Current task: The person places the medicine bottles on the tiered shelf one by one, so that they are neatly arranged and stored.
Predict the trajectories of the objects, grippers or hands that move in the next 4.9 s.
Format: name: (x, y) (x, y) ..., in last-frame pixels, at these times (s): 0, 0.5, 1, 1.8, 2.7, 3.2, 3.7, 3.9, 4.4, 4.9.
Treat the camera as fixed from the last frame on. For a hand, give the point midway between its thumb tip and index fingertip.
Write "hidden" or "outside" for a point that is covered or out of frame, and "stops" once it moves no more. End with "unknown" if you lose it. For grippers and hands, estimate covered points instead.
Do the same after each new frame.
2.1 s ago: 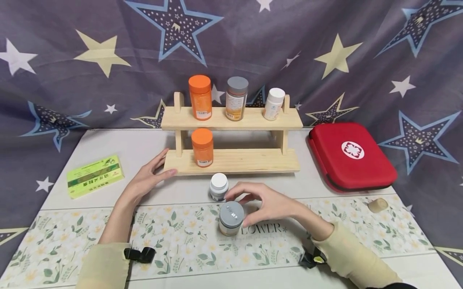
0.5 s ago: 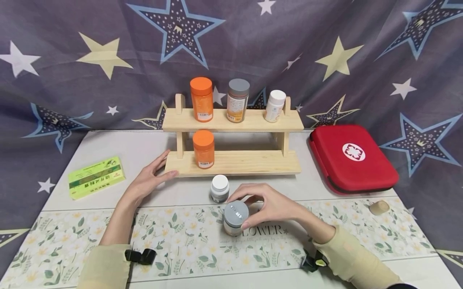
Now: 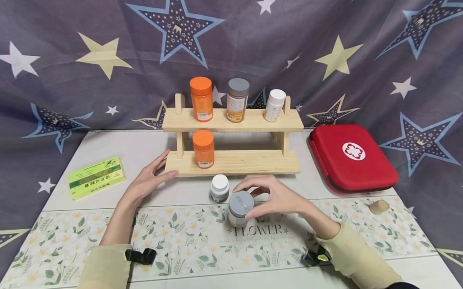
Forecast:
gray-capped medicine bottle: (240, 209) (247, 195) (247, 176) (239, 152) (237, 151) stops
right hand: (235, 202) (241, 187) (243, 167) (234, 142) (233, 141) (233, 140) (233, 139) (234, 138) (246, 142) (248, 159)

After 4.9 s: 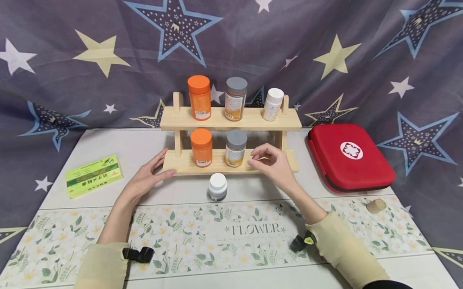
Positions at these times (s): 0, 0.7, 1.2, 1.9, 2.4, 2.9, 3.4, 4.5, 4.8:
small white bottle with dark blue label: (218, 186) (218, 186) (217, 186) (217, 187) (220, 187) (236, 181) (254, 168) (268, 153) (268, 151)
right hand: (246, 158) (226, 175) (214, 180) (212, 181) (216, 181) (231, 173) (251, 160) (265, 146) (265, 145)

